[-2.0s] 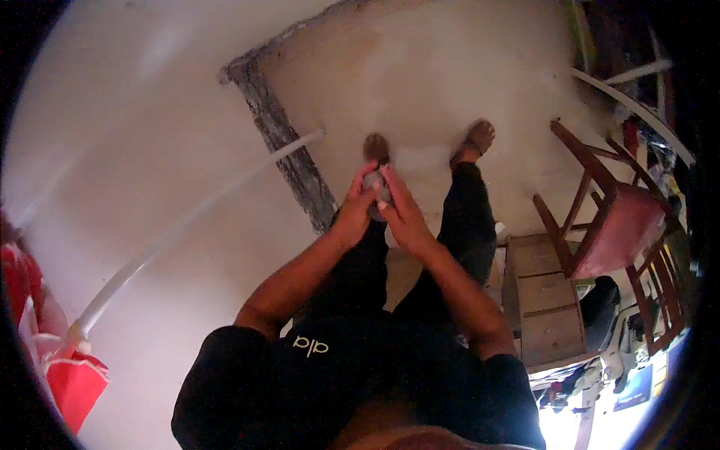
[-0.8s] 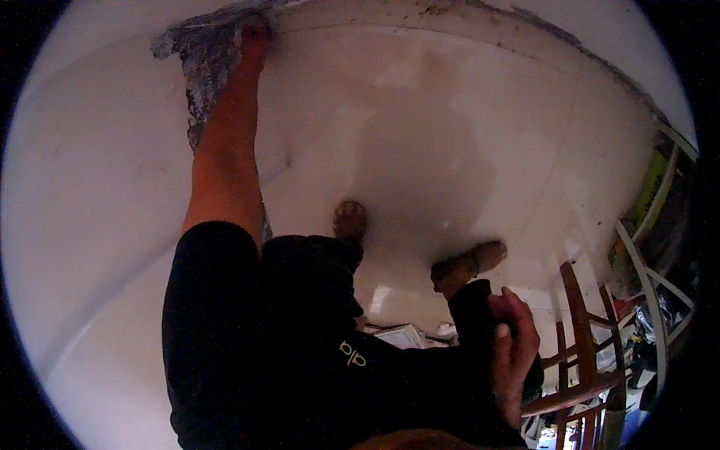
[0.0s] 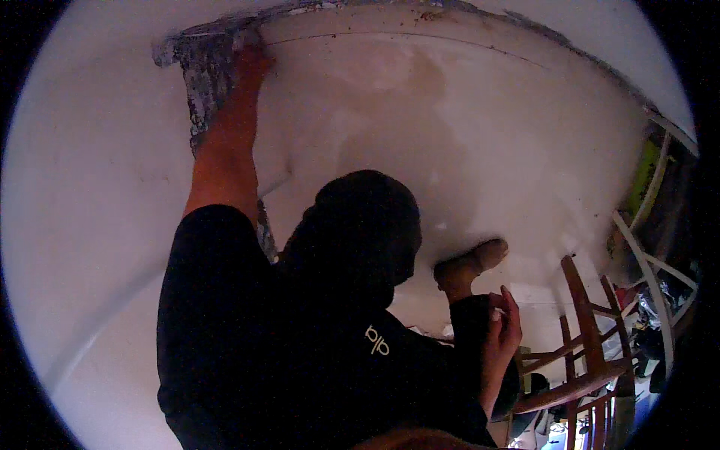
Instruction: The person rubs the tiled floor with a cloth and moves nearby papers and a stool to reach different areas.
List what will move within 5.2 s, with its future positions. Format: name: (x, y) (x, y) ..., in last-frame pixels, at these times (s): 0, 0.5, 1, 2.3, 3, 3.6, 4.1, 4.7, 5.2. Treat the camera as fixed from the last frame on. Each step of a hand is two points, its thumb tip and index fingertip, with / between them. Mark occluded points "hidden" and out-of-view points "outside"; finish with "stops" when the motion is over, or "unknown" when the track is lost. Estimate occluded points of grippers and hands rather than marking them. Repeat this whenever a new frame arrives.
gray cleaning cloth: (248, 40) (248, 43) (401, 21) (329, 11) (470, 86) stops
left hand: (275, 47)/(266, 40) (281, 41)/(275, 36) (398, 27)/(393, 23) (337, 28)/(326, 18) (383, 21)/(374, 11) (330, 8)/(314, 1) (288, 3)/(289, 0) (256, 8)/outside (266, 12)/(260, 3)
right hand: (497, 310)/(501, 289) (482, 312)/(488, 291) (469, 315)/(476, 297) (442, 334)/(459, 309) (441, 334)/(459, 308) (447, 324)/(456, 299) stops

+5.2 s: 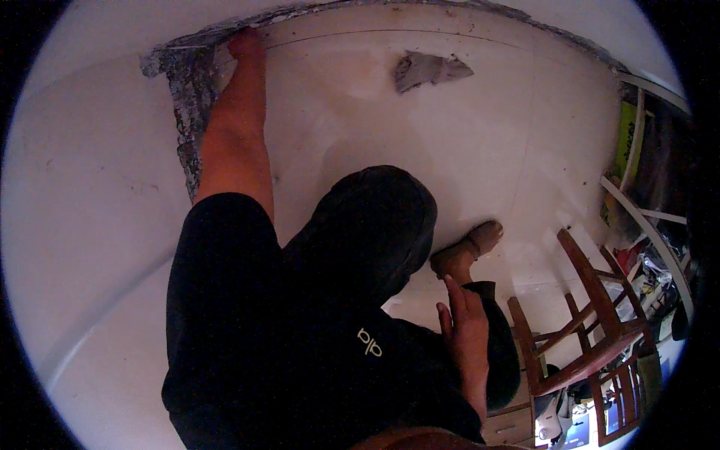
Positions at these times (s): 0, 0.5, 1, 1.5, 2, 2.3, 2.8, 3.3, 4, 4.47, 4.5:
gray cleaning cloth: (428, 71) (451, 69) (262, 46) (288, 34) (266, 39) (273, 33) (250, 50) (222, 67) (250, 57) (335, 37) (335, 31)
left hand: (238, 33)/(232, 25) (437, 79)/(451, 63) (271, 47)/(263, 50) (294, 49)/(288, 41) (272, 55)/(265, 42) (290, 45)/(282, 40) (279, 53)/(273, 52) (243, 74)/(234, 65) (262, 69)/(256, 56) (341, 52)/(336, 35) (343, 48)/(338, 32)
right hand: (441, 307)/(451, 280) (440, 306)/(449, 277) (443, 315)/(454, 285) (451, 308)/(458, 276) (446, 304)/(452, 273) (441, 302)/(449, 271) (443, 301)/(452, 272) (444, 302)/(452, 274) (449, 299)/(453, 273) (512, 356)/(526, 334) (525, 368)/(541, 347)

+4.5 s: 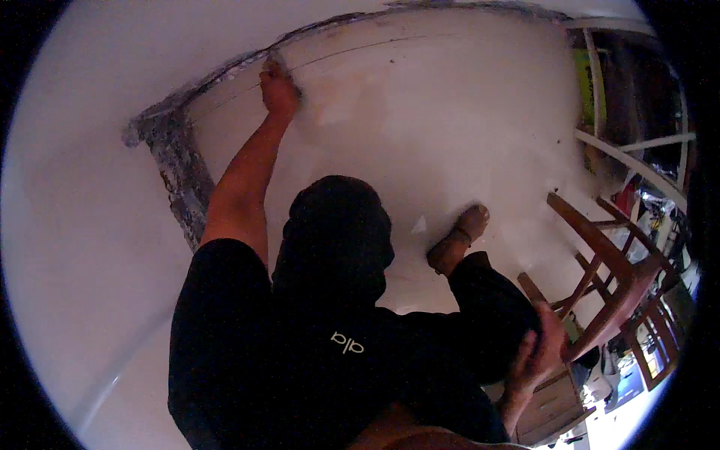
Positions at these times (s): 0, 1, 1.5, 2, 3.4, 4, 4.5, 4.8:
gray cleaning cloth: (280, 67) (415, 29) (398, 65) (466, 111) (344, 48) (275, 80) (236, 81) (229, 99)
left hand: (293, 80)/(286, 66) (410, 40)/(423, 21) (389, 71)/(388, 63) (457, 119)/(454, 115) (359, 71)/(354, 54) (302, 91)/(293, 76) (256, 82)/(248, 74) (245, 92)/(235, 89)
right hand: (528, 327)/(539, 302) (550, 339)/(544, 328) (558, 335)/(550, 316) (554, 334)/(548, 313) (562, 327)/(553, 309) (560, 331)/(549, 313) (559, 317)/(551, 300) (563, 308)/(556, 294)

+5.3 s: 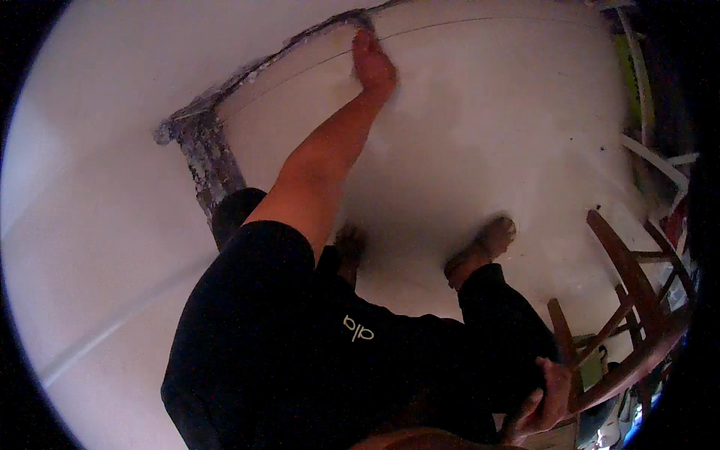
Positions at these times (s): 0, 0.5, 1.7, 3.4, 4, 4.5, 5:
gray cleaning cloth: (364, 28) (461, 30) (377, 36) (465, 27) (458, 61) (530, 140) (529, 110)
left hand: (369, 40)/(367, 33) (448, 58)/(457, 35) (368, 56)/(392, 43) (471, 47)/(475, 46) (466, 74)/(459, 65) (521, 139)/(532, 124) (408, 66)/(406, 41)
right hand: (545, 388)/(546, 363) (537, 392)/(540, 362) (547, 391)/(546, 362) (499, 427)/(510, 397) (481, 438)/(492, 408) (584, 373)/(577, 332) (494, 125)/(523, 102)

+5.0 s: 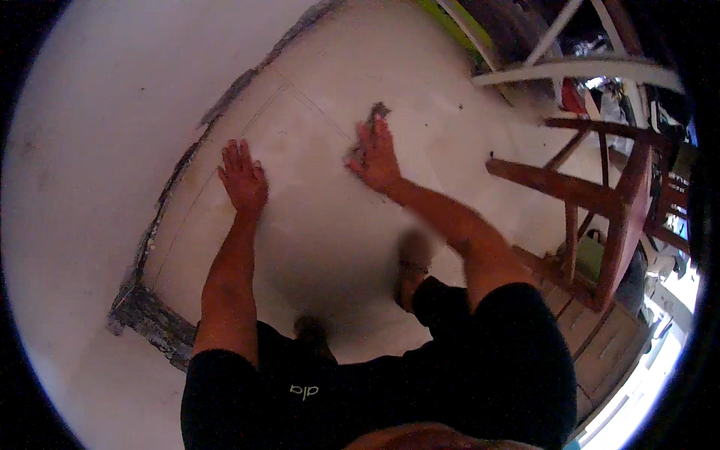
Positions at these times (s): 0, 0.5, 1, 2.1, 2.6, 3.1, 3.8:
gray cleaning cloth: (371, 129) (323, 89) (331, 32) (397, 33) outside (426, 31) (429, 54)
right hand: (351, 164)/(362, 127) (317, 60)/(315, 42) (325, 46)/(321, 35) (398, 13)/(399, 1) (390, 6)/outside (407, 29)/(408, 20) (428, 66)/(424, 52)

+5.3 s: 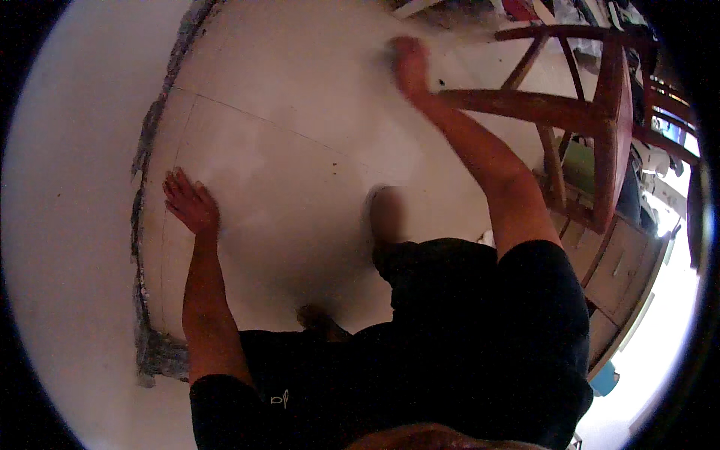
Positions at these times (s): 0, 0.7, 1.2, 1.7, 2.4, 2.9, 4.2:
gray cleaning cloth: (396, 56) (391, 78) (309, 196) (323, 128) (405, 105) (178, 165) (390, 64)
right hand: (401, 53)/(399, 39) (397, 96)/(397, 76) (321, 214)/(311, 194) (332, 131)/(323, 115) (375, 106)/(389, 89) (198, 180)/(181, 169) (384, 91)/(388, 77)

